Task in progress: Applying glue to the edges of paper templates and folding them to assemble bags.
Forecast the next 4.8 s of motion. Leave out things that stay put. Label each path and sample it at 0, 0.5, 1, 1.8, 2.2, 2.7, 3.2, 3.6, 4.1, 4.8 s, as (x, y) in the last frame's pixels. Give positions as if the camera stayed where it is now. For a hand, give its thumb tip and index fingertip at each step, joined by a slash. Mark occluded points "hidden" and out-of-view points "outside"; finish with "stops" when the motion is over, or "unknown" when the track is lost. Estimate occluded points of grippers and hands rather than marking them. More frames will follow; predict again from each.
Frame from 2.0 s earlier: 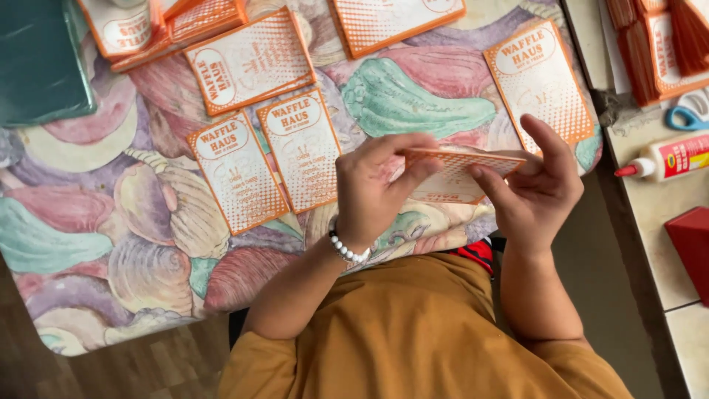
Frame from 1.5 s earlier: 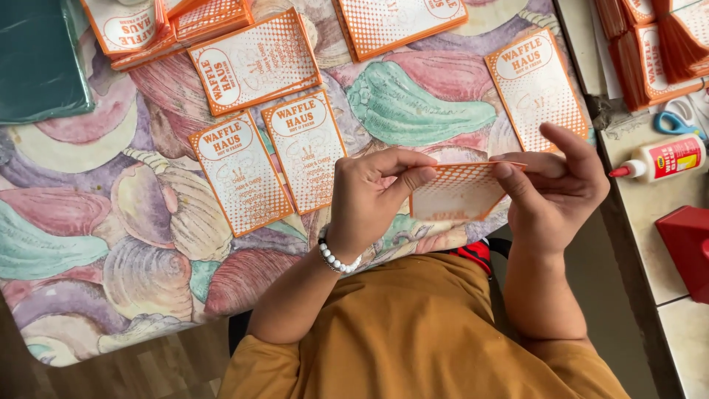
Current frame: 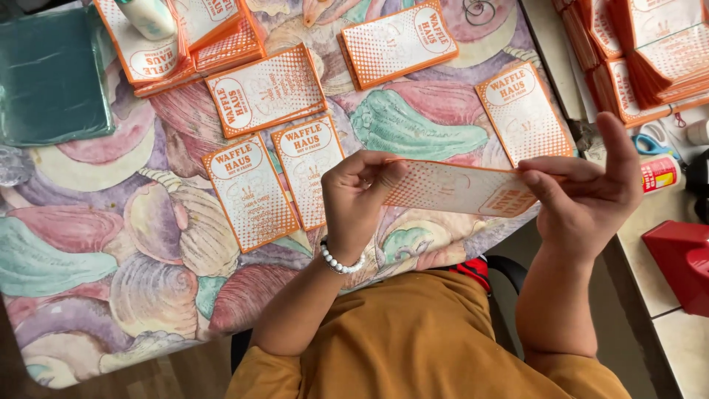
orange and white Waffle Haus paper bag: (460, 188) (462, 182) (462, 184) (434, 186) (442, 184) (465, 207) (527, 119) stops
orange and white Waffle Haus paper bag: (310, 168) (310, 168) (310, 168) (310, 168) (310, 168) (310, 168) (310, 168) (321, 170) (413, 150) (407, 153)
left hand: (403, 167)/(398, 163) (389, 167)/(388, 162) (389, 166)/(388, 162) (416, 212)/(410, 170) (412, 211)/(410, 170) (448, 252)/(436, 223) (370, 210)/(355, 176) (348, 218)/(352, 205) (424, 184)/(411, 164) (379, 192)/(406, 182)
right hand: (531, 174)/(607, 122) (534, 167)/(618, 118) (536, 164)/(612, 115) (434, 176)/(429, 154) (475, 158)/(471, 142) (481, 228)/(526, 198) (567, 121)/(588, 70) (512, 180)/(523, 155) (454, 184)/(479, 145) (433, 191)/(419, 173)

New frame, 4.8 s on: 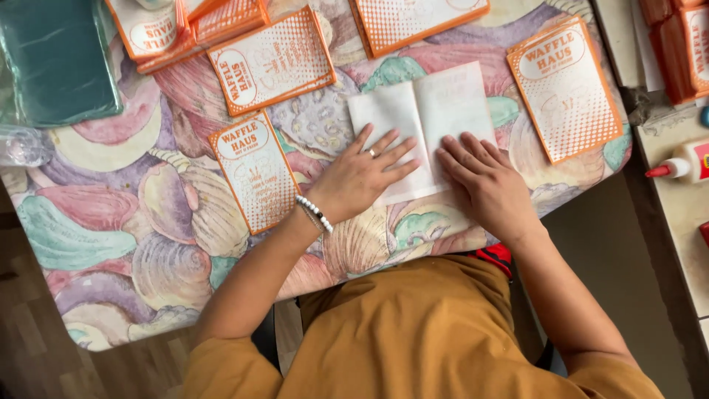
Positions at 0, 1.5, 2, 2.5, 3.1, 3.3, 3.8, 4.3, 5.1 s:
orange and white Waffle Haus paper bag: (423, 131) (433, 115) stops
white glue bottle with red nozzle: (691, 162) hidden (486, 198) (437, 180) (419, 191) (434, 184) (456, 181) (433, 189) (465, 181)
left hand: (391, 174)/(421, 164) (400, 180)/(414, 152) (402, 180)/(417, 145) stops

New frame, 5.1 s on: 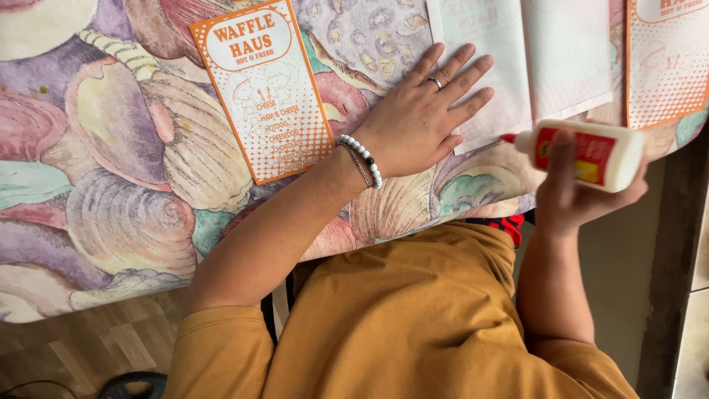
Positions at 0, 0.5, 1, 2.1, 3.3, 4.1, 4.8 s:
orange and white Waffle Haus paper bag: (525, 53) (525, 53) (516, 57) (488, 75) (485, 67) stops
white glue bottle with red nozzle: (580, 153) (573, 158) (701, 160) outside (534, 188) (582, 165) (583, 161)
left hand: (461, 138)/(492, 93) (460, 139)/(491, 93) (475, 132)/(491, 96) (463, 151)/(481, 120) (452, 163)/(471, 119) stops
right hand: (570, 135)/(634, 145) (565, 140)/(629, 158) outside outside (503, 172)/(547, 168) (552, 157)/(624, 165) (550, 156)/(630, 174)

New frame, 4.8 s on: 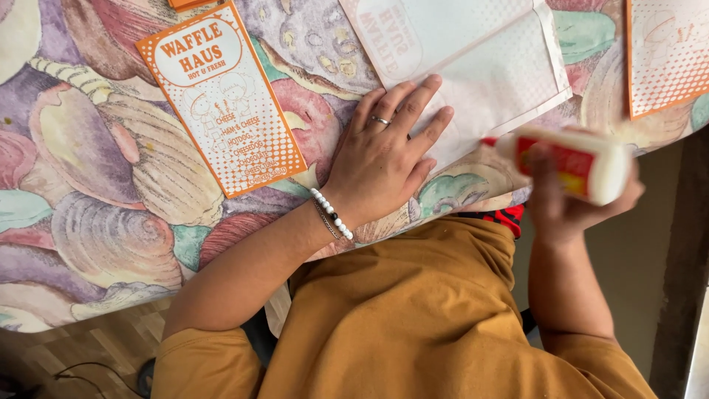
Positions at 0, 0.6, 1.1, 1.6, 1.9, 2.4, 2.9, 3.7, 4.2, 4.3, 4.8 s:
orange and white Waffle Haus paper bag: (465, 53) (465, 53) (465, 53) (465, 53) (451, 44) (473, 62) (508, 112) (525, 149) (533, 167) (533, 170) (526, 176)
white glue bottle with red nozzle: (563, 162) (646, 122) (659, 114) outside outside outside outside stops
left hand: (432, 158)/(449, 113) (431, 158)/(449, 113) (432, 158)/(451, 112) (435, 146)/(451, 101) (400, 62)/outside (402, 80)/outside (463, 118)/(460, 70) (547, 184)/(524, 119) (530, 152)/(523, 135) (528, 152)/(522, 138) (528, 154)/(519, 142)
right hand: (541, 147)/(625, 170) (642, 94)/(704, 99) (642, 93)/outside outside outside unknown

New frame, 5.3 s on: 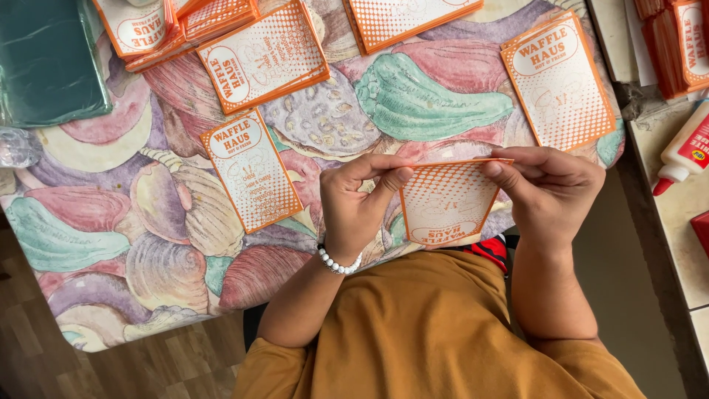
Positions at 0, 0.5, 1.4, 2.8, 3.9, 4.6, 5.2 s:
orange and white Waffle Haus paper bag: (449, 201) (452, 193) (440, 197) (465, 182) (438, 158) (450, 156) (446, 156)
left hand: (409, 167)/(407, 165) (416, 174)/(410, 170) (384, 185)/(378, 183) (391, 166)/(388, 162) (416, 194)/(411, 151) (411, 190)/(410, 147) (408, 186)/(409, 145)
right hand: (484, 163)/(505, 150) (485, 167)/(498, 154) (501, 198)/(570, 83) (539, 149)/(602, 103) (447, 141)/(445, 118) (487, 132)/(479, 109) (483, 130)/(483, 109)

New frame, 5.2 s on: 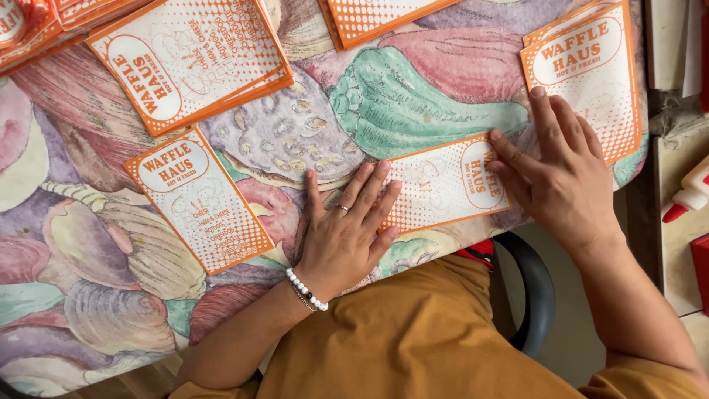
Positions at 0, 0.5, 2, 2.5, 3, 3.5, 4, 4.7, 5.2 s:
orange and white Waffle Haus paper bag: (443, 184) (428, 191) (598, 92) (603, 87) stops
orange and white Waffle Haus paper bag: (199, 199) (199, 199) (199, 199) (247, 191) (424, 141) (394, 142) (416, 135) (416, 147) (416, 147)
white glue bottle with red nozzle: (697, 186) (697, 186) (697, 186) (697, 186) (697, 186) (697, 186) (697, 186) outside (594, 229)
left hand: (399, 228)/(401, 180) (403, 225)/(401, 178) (258, 280)/(236, 261) (277, 261)/(267, 255) (409, 217)/(364, 189) (374, 248)/(343, 222) (361, 184)/(396, 174) (369, 203)/(380, 171) (371, 203)/(380, 159)
right hand: (489, 159)/(492, 132) (429, 198)/(415, 147) (608, 151)/(686, 120) unknown

